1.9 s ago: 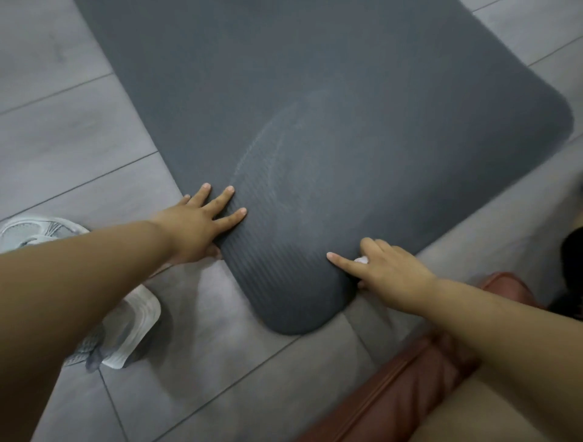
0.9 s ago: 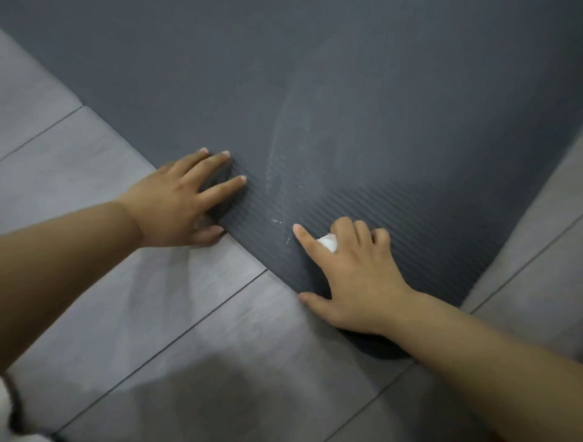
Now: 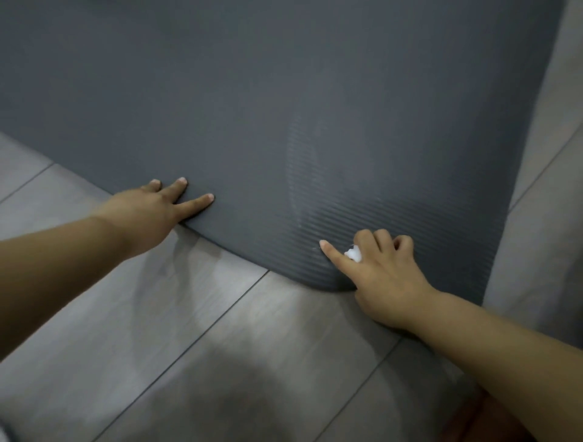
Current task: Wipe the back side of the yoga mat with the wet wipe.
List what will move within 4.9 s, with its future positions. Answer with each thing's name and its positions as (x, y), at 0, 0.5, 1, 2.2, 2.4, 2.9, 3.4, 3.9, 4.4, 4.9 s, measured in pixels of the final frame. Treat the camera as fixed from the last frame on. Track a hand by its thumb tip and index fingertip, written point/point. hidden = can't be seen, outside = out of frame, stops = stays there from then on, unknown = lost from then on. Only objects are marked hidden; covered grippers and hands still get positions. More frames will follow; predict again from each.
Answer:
gray ribbed yoga mat: (278, 118) (172, 142) (146, 177) (186, 203) stops
crumpled white wet wipe: (353, 254) (343, 282) (354, 300) (365, 279) (243, 373) (229, 351) (213, 311) (203, 273) (202, 222) (189, 225)
left hand: (166, 208)/(214, 190) (85, 334)/(157, 300) (218, 397)/(257, 353) (220, 394)/(201, 304) (216, 393)/(202, 305) (190, 359)/(175, 288) (174, 349)/(169, 287) (150, 323)/(142, 277) (120, 300)/(102, 261) (127, 302)/(110, 263)
right hand: (367, 288)/(332, 240) (372, 320)/(320, 279) (357, 325)/(346, 282) (369, 276)/(371, 267) (248, 385)/(251, 377) (246, 354)/(239, 358) (229, 318)/(223, 318) (212, 282)/(211, 276) (205, 231)/(203, 227) (186, 233)/(186, 228)

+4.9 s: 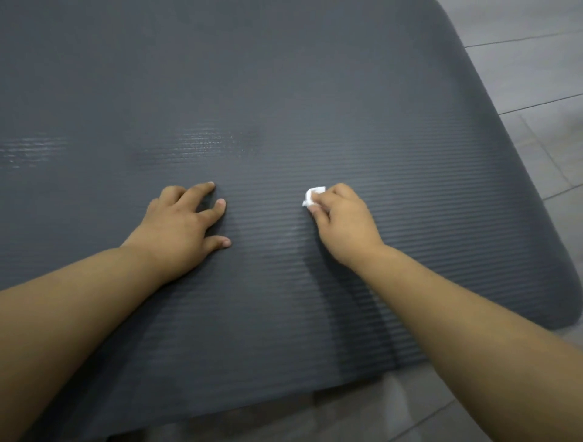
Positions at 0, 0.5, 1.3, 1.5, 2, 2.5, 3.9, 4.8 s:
crumpled white wet wipe: (313, 196) (241, 211) (284, 126) (203, 167) (210, 141) (258, 185) (335, 275) (301, 340)
left hand: (233, 238)/(226, 195) (214, 211)/(223, 183) (179, 209)/(161, 167) (175, 203)/(161, 162) (169, 204)/(145, 162) (161, 224)/(159, 197) (179, 325)/(170, 310) (209, 357)/(203, 304)
right hand: (309, 201)/(305, 197) (253, 220)/(248, 223) (291, 134)/(282, 131) (221, 178)/(210, 175) (221, 148)/(218, 148) (260, 186)/(260, 189) (345, 284)/(339, 276) (304, 380)/(279, 328)

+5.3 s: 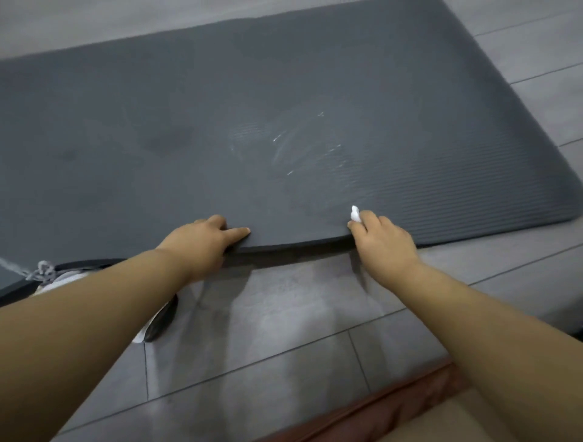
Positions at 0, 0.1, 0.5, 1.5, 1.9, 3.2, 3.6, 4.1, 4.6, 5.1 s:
gray ribbed yoga mat: (269, 141) (276, 137) (302, 149) (255, 164) stops
crumpled white wet wipe: (355, 214) (374, 204) (440, 232) (394, 233) (387, 199) (284, 186) (276, 155) (252, 147) (250, 161) (258, 190)
left hand: (230, 251)/(252, 223) (246, 235)/(268, 217) (327, 269)/(331, 260) (266, 223)/(265, 200) (261, 211)/(262, 198) (254, 190)/(252, 172) (241, 192)/(230, 168) (243, 187)/(234, 164) (214, 206)/(217, 181) (207, 224)/(216, 202)
right hand: (379, 264)/(368, 240) (398, 252)/(386, 228) (449, 257)/(430, 230) (403, 235)/(402, 231) (391, 202)/(387, 195) (291, 188)/(285, 185) (275, 160)/(273, 157) (255, 149)/(252, 148) (252, 162)/(247, 159) (260, 198)/(254, 184)

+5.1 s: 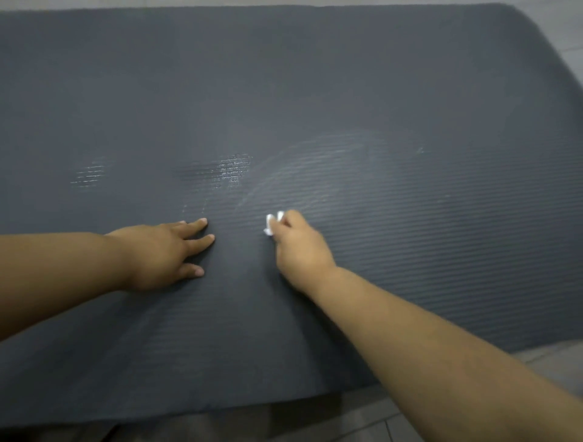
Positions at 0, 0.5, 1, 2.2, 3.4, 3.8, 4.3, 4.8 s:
gray ribbed yoga mat: (278, 187) (278, 187) (278, 187) (278, 187) (316, 169) (315, 186) (232, 199) (232, 199)
crumpled white wet wipe: (273, 222) (283, 238) (300, 258) (364, 317) (416, 304) (410, 325) (317, 364) (305, 328)
left hand: (206, 268)/(216, 232) (213, 282)/(223, 241) (215, 282)/(222, 239) (236, 325)/(231, 265) (290, 379)/(291, 352) (270, 372)/(292, 350) (264, 352)/(270, 274) (252, 311)/(249, 254)
right hand: (275, 233)/(267, 212) (285, 248)/(279, 232) (299, 268)/(294, 254) (364, 332)/(354, 310) (433, 348)/(418, 312) (416, 340)/(400, 308) (314, 374)/(313, 360) (318, 338)/(306, 322)

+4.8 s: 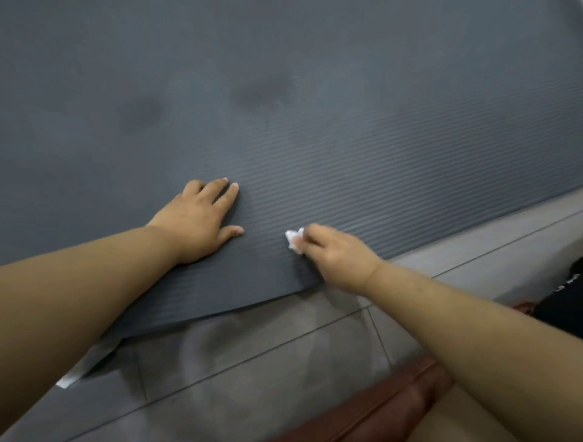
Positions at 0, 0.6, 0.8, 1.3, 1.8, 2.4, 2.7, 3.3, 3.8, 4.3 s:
crumpled white wet wipe: (295, 240) (346, 146) (267, 175) (239, 161) (254, 93) (203, 118) (284, 67) (275, 110) (259, 150) (255, 186)
left hand: (246, 226)/(238, 179) (229, 201)/(235, 177) (222, 191)/(227, 173) (204, 160)/(192, 147) (208, 156)/(187, 125) (193, 157)/(161, 122) (168, 160)/(144, 130) (167, 177)/(147, 153) (167, 180)/(145, 171) (190, 240)/(167, 206)
right hand: (307, 246)/(295, 236) (345, 146)/(343, 146) (272, 184)/(263, 180) (245, 164)/(239, 164) (254, 98)/(250, 101) (210, 121)/(206, 125) (284, 64)/(286, 65) (281, 116)/(276, 112) (265, 158)/(258, 157) (266, 194)/(254, 187)

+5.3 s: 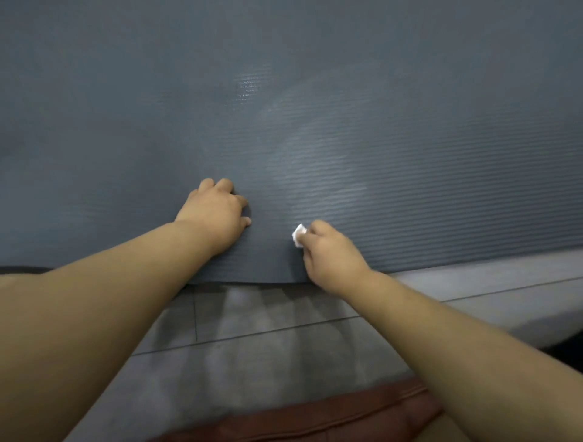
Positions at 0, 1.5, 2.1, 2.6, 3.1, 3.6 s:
gray ribbed yoga mat: (291, 128) (313, 99) (356, 127) (337, 145) stops
crumpled white wet wipe: (299, 235) (382, 226) (438, 229) (347, 253) (331, 246) (312, 224)
left hand: (254, 212)/(246, 198) (282, 232)/(278, 213) (346, 254)/(343, 236) (308, 237)/(299, 206) (294, 213)/(297, 206) (277, 194)/(276, 176)
right hand: (309, 248)/(299, 239) (394, 243)/(384, 237) (440, 237)/(433, 214) (351, 270)/(352, 262) (338, 261)/(335, 250) (315, 226)/(316, 223)

